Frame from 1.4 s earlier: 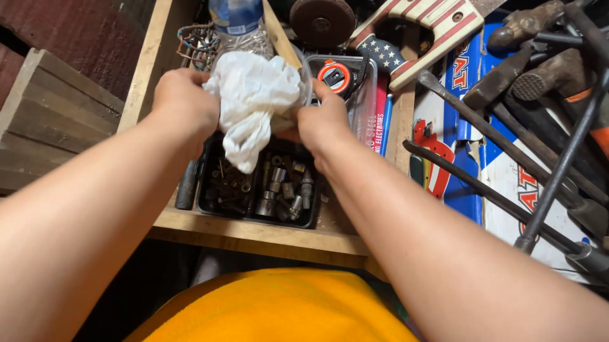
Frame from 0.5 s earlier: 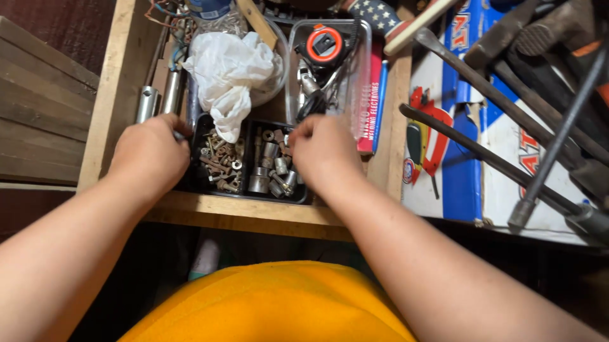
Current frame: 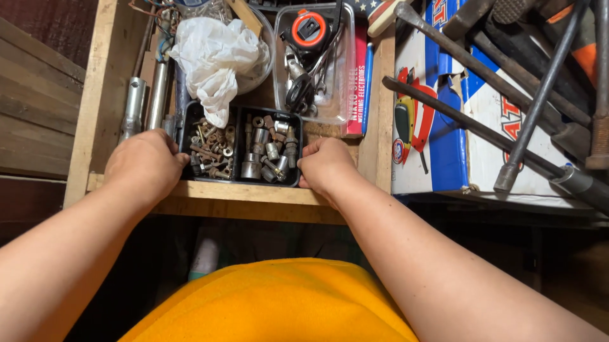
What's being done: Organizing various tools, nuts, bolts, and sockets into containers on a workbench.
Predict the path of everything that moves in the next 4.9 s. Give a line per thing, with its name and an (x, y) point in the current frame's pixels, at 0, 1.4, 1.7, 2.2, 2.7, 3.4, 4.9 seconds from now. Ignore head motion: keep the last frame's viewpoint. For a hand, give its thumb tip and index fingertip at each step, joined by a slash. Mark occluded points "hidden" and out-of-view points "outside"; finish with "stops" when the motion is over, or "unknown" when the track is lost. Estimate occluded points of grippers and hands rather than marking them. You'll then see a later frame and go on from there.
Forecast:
black two-compartment tray of bolts and sockets: (240, 146) (206, 141) (226, 142) (293, 151) (291, 136) (294, 126) (314, 126)
clear rectangular tub with tape measure and tools: (314, 65) (320, 63) (320, 61) (317, 56) (318, 52) (316, 48) (305, 96)
round clear tub of nails: (233, 49) (233, 49) (233, 49) (233, 49) (236, 47) (235, 44) (251, 51)
white plastic bag: (215, 62) (215, 62) (215, 62) (215, 62) (210, 46) (210, 44) (225, 53)
cut plastic bottle with blue label holding nails: (202, 8) (202, 8) (202, 8) (202, 8) outside outside outside
left hand: (186, 159)/(170, 156) (142, 157)/(126, 148) (166, 152)/(155, 143) (237, 165)/(231, 144) (227, 124)/(227, 102) (244, 105)/(238, 104) (277, 110)/(275, 103)
right hand: (301, 163)/(301, 154) (344, 104)/(337, 109) (349, 106)/(344, 106) (348, 98)/(336, 100) (355, 91)/(347, 96) (347, 92)/(341, 94) (321, 150)/(316, 151)

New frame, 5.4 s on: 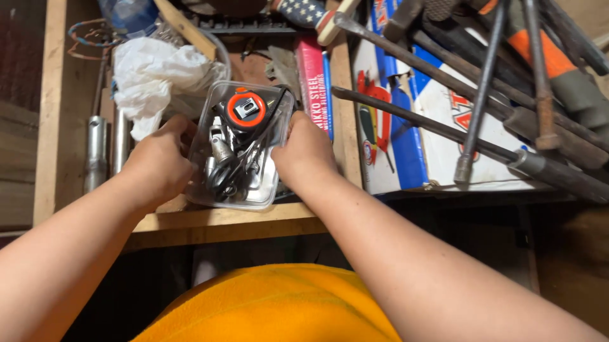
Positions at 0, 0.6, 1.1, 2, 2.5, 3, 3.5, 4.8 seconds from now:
black two-compartment tray of bolts and sockets: (263, 137) (263, 137) (263, 137) (276, 152) (282, 156) stops
clear rectangular tub with tape measure and tools: (240, 144) (158, 178) (177, 158) (190, 155) (185, 159) (197, 153) (181, 152) (181, 152)
round clear tub of nails: (188, 74) (188, 74) (188, 74) (188, 74) (188, 74) (188, 74) (191, 55) (174, 45)
white plastic bag: (160, 81) (160, 81) (160, 81) (160, 81) (160, 81) (160, 81) (172, 54) (154, 57)
cut plastic bottle with blue label holding nails: (133, 17) (133, 17) hidden hidden hidden hidden (129, 2) hidden
small flat wooden stick: (187, 29) (187, 29) (187, 29) (187, 29) (187, 29) (187, 29) (182, 7) (190, 2)
left hand: (191, 163)/(193, 139) (97, 201)/(108, 178) (130, 171)/(140, 156) (145, 173)/(139, 161) (140, 169)/(136, 145) (144, 166)/(152, 136) (149, 73)/(150, 72) (144, 68)/(113, 54)
right hand: (278, 151)/(290, 133) (200, 174)/(210, 164) (221, 151)/(227, 136) (322, 159)/(328, 127) (235, 124)/(235, 108) (247, 123)/(237, 95) (235, 69)/(236, 62) (220, 60)/(223, 39)

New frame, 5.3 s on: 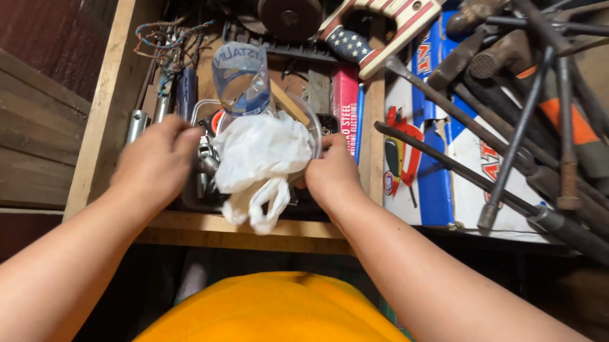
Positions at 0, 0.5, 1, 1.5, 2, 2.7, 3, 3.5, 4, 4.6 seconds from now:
round clear tub of nails: (272, 141) (269, 140) (269, 137) (270, 142) (267, 137) (267, 137) (267, 137) (258, 131) (252, 139) (252, 134)
white plastic bag: (262, 161) (254, 162) (254, 153) (255, 158) (255, 162) (255, 162) (255, 162) (247, 159) (240, 158) (268, 163)
cut plastic bottle with blue label holding nails: (242, 81) (235, 83) (252, 71) (257, 23) outside (292, 35) (285, 43) (285, 55) stops
small flat wooden stick: (289, 103) (283, 102) (283, 100) (287, 104) (276, 101) (276, 101) (276, 101) (265, 98) (263, 104) (260, 89)
left hand: (200, 140)/(191, 133) (164, 132)/(164, 112) (274, 113)/(253, 32) (261, 37)/outside outside (176, 105)/(179, 95) (161, 129)/(166, 121) (193, 134)/(202, 142) (215, 142)/(220, 142) (225, 170)/(261, 128)
right hand: (301, 155)/(318, 143) (312, 169)/(330, 143) (314, 178)/(338, 138) (322, 165)/(344, 128) (276, 18)/outside (273, 59)/(298, 24) (278, 73)/(294, 38) (296, 94)/(313, 81) (298, 141)/(314, 132) (297, 140)/(298, 114)

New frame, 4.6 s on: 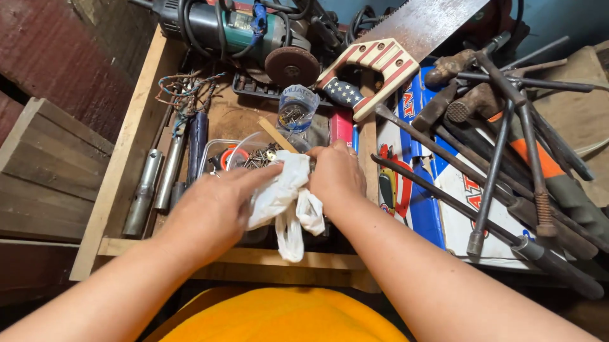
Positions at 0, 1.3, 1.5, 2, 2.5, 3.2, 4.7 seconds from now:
black two-compartment tray of bolts and sockets: (316, 211) (316, 211) (316, 211) (316, 211) (316, 211) (316, 211) (310, 197)
round clear tub of nails: (266, 171) (273, 175) (269, 174) (271, 176) (207, 98) (221, 92) (241, 112)
white plastic bag: (284, 195) (286, 195) (287, 201) (267, 208) (213, 126) (225, 116) (228, 108)
small flat wooden stick: (279, 136) (263, 163) (251, 174) (261, 167) (199, 85) (212, 86) hidden
left hand: (247, 200)/(278, 167) (246, 176)/(240, 162) (230, 153)/(224, 148) (226, 183)/(230, 172) (168, 116)/(175, 116) (191, 104)/(191, 107) (201, 110)/(200, 103)
right hand: (306, 176)/(306, 155) (291, 176)/(320, 154) (318, 160)/(338, 167) (291, 179)/(269, 186) (245, 89)/(222, 99) (248, 93)/(236, 105) (313, 232)/(331, 208)

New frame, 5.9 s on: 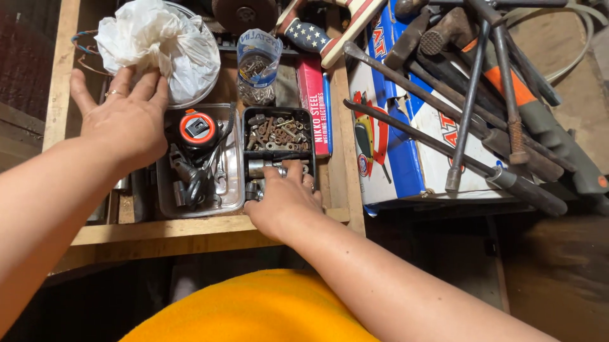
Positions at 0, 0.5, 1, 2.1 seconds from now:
left hand: (140, 125)/(158, 72) (166, 167)/(145, 158) (145, 193)/(150, 196) (311, 137)/(327, 42)
right hand: (250, 207)/(270, 169) (288, 193)/(316, 150) (305, 203)/(320, 155) (292, 51)/(213, 56)

